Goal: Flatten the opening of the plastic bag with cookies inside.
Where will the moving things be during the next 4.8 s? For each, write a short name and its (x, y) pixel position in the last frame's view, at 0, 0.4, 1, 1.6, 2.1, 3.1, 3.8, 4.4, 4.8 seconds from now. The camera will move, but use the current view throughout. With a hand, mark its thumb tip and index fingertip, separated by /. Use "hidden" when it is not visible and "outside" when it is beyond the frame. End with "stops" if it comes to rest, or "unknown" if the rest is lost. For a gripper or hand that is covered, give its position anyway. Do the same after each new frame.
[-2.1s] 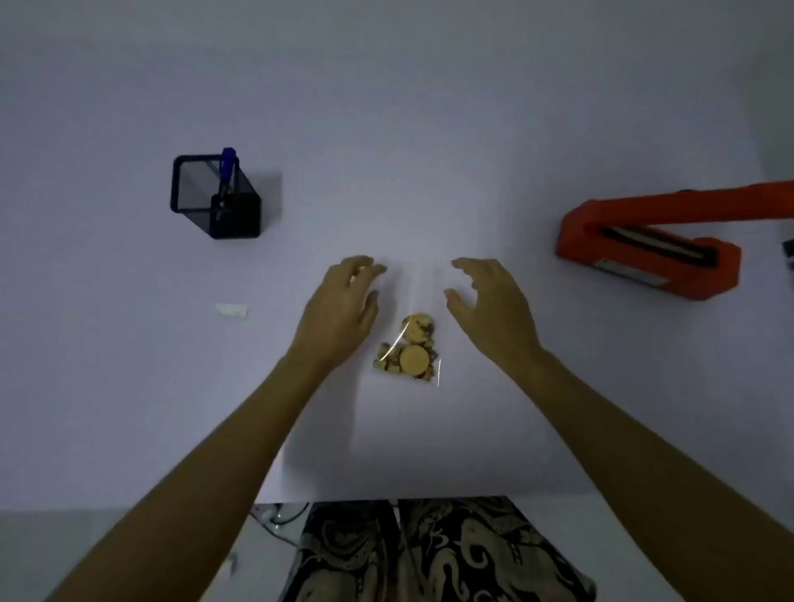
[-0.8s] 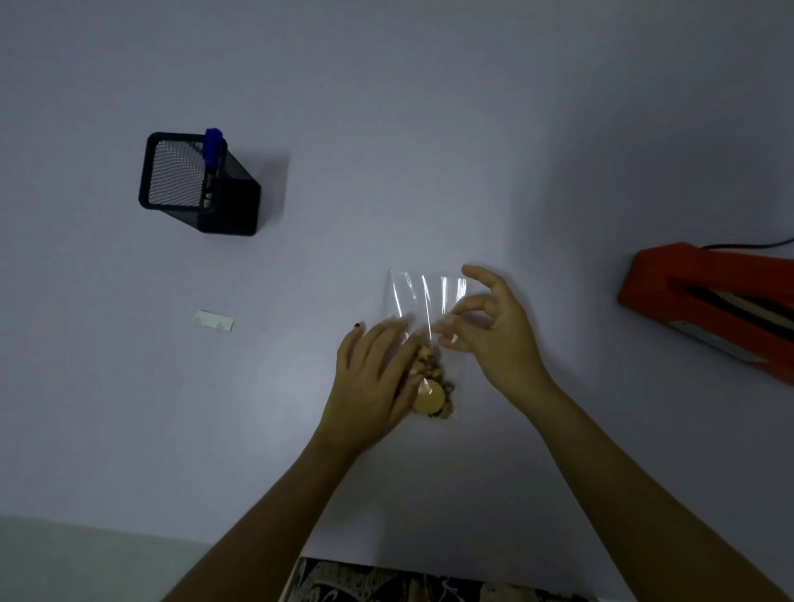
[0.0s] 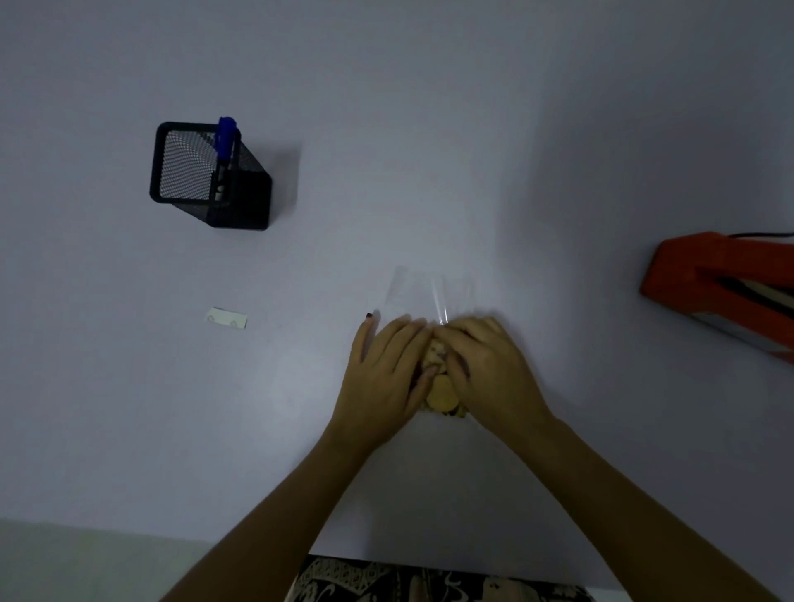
left hand: (432, 359)/(426, 327) (423, 368)/(421, 329) (425, 367)/(414, 326) (457, 381)/(424, 329) stops
right hand: (449, 344)/(436, 332) (471, 343)/(467, 318) (473, 368)/(462, 324) (468, 365)/(468, 326) (469, 331)/(452, 284) (416, 300)/(397, 253) (438, 280)/(453, 211) (453, 327)/(439, 285) (472, 316)/(459, 285)

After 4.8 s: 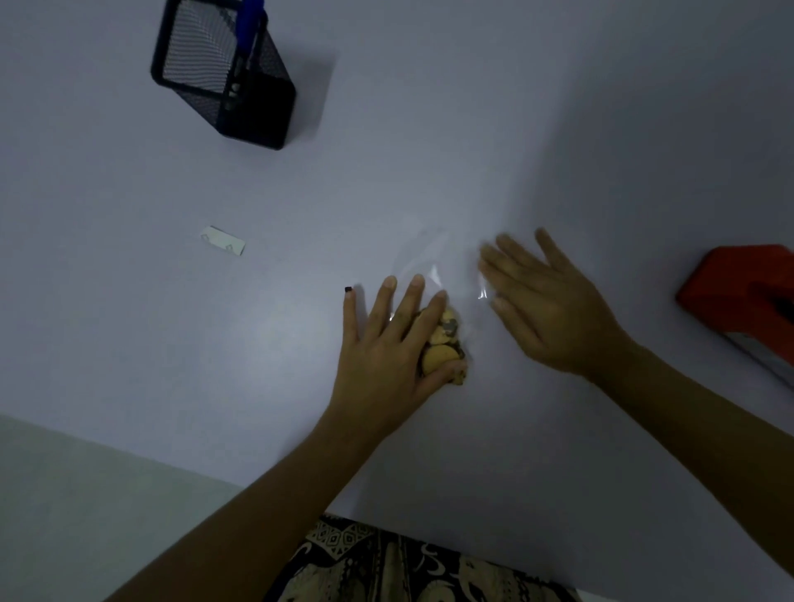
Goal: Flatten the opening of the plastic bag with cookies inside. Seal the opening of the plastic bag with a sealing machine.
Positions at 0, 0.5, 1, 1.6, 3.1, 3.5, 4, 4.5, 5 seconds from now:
clear plastic bag of cookies: (442, 315) (442, 317) (444, 317) (443, 321) (661, 429) outside outside outside outside
left hand: (459, 358)/(432, 297) (458, 361)/(432, 297) (463, 360)/(436, 295) (435, 322)/(429, 300) (674, 365)/(664, 375) outside outside outside outside
right hand: (492, 291)/(485, 254) (458, 256)/(448, 210) (451, 275)/(491, 201) (486, 283)/(565, 245) (734, 431)/(716, 427) outside outside outside outside

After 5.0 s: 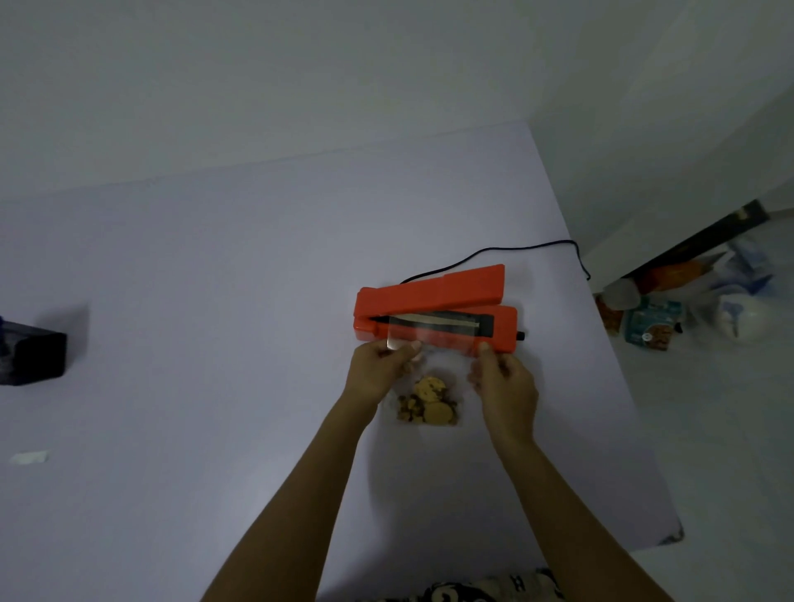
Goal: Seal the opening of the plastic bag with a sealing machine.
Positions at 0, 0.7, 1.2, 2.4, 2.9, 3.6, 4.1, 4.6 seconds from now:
left hand: (417, 341)/(417, 349) (416, 341)/(413, 351) (415, 344)/(415, 353) (404, 391)/(407, 384) (406, 393)/(408, 384) (405, 393)/(408, 383) (387, 361)/(360, 338) (404, 312)/(412, 263)
right hand: (486, 344)/(473, 363) (515, 292)/(519, 286) (513, 317)/(521, 322) (512, 314)/(532, 331) (511, 313)/(533, 327) (513, 315)/(533, 332) (539, 308)/(540, 317) (493, 355)/(514, 305)

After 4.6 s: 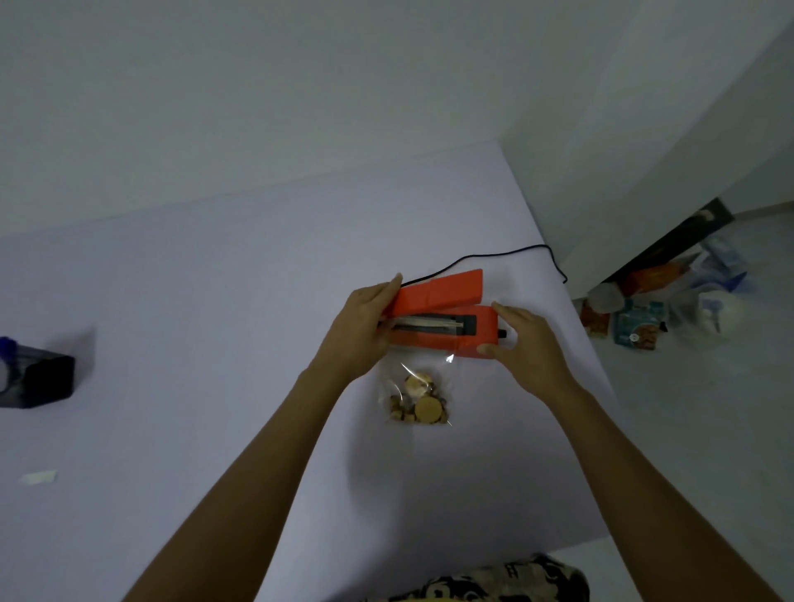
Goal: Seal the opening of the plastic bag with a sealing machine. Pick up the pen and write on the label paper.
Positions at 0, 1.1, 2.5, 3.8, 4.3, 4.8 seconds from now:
clear plastic bag of cookies: (418, 376) (418, 376) (422, 370) (277, 426) (227, 428) (227, 436)
orange heat sealing machine: (433, 318) (407, 320) (403, 319) (374, 317) stops
left hand: (391, 316)/(395, 270) (335, 325)/(328, 287) (370, 347)/(365, 306) (244, 433)/(254, 443) (207, 440)/(186, 412) (196, 450)/(206, 421)
right hand: (477, 352)/(493, 305) (477, 349)/(495, 306) (437, 332)/(431, 332) (302, 384)/(298, 384) (246, 396)/(264, 369) (263, 415)/(271, 393)

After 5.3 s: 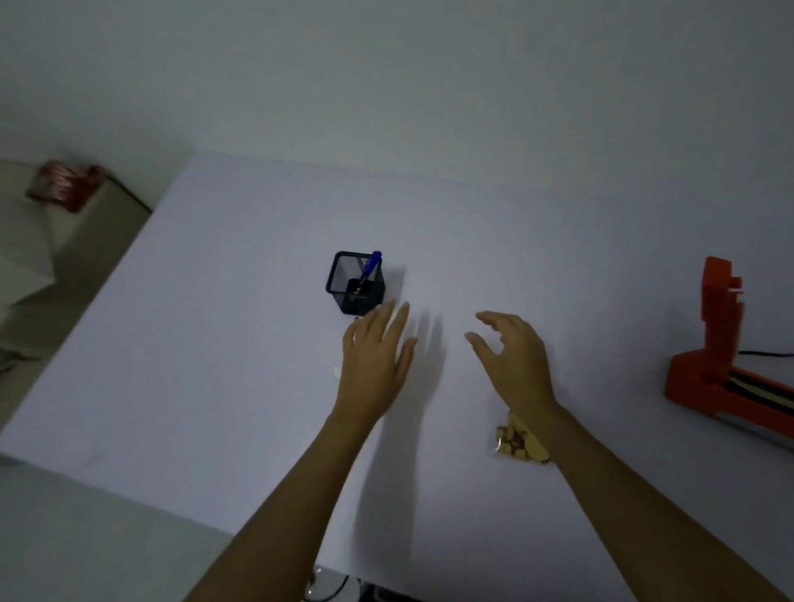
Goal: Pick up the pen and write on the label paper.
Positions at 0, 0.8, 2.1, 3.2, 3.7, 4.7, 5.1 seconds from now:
blue marker pen: (368, 271) (346, 246) outside (357, 421) stops
left hand: (409, 337)/(401, 308) (316, 284)/(307, 250) (51, 143)/(92, 201) (283, 329)/(284, 318) (325, 358)/(335, 350) (342, 363)/(341, 365) (339, 364)/(341, 365)
right hand: (469, 335)/(477, 316) (350, 222)/(356, 222) outside (345, 415)/(346, 397) (336, 405)/(346, 407) (342, 404)/(347, 406) (340, 402)/(344, 396)

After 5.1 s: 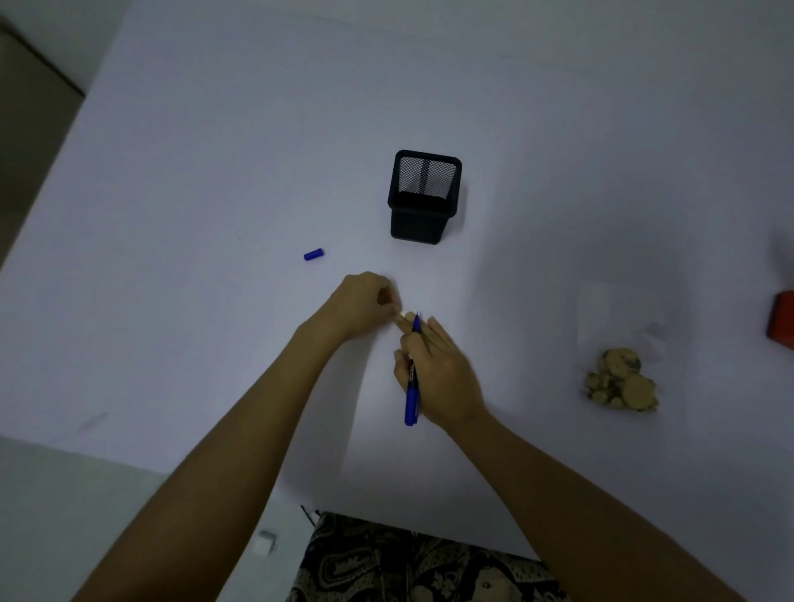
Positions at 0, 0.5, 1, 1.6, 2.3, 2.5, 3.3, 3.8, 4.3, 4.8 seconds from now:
blue marker pen: (413, 370) (402, 322) (458, 296) (420, 320) (433, 292) (446, 291) (444, 283) stops
small white label paper: (402, 317) (408, 306) (415, 296) hidden hidden hidden hidden hidden (404, 300) (402, 300)
left hand: (395, 302)/(395, 304) (394, 300)/(396, 295) (410, 294)/(415, 296) (404, 316)/(403, 301) (398, 318)/(402, 296) (402, 318)/(401, 297) stops
right hand: (400, 350)/(404, 342) (403, 312)/(408, 310) (438, 295)/(451, 290) (417, 311)/(413, 304) (401, 257)/(402, 259) (396, 258)/(405, 271) (407, 273)/(417, 284) (409, 278)/(419, 287) (410, 275)/(422, 284) (414, 272)/(426, 281)

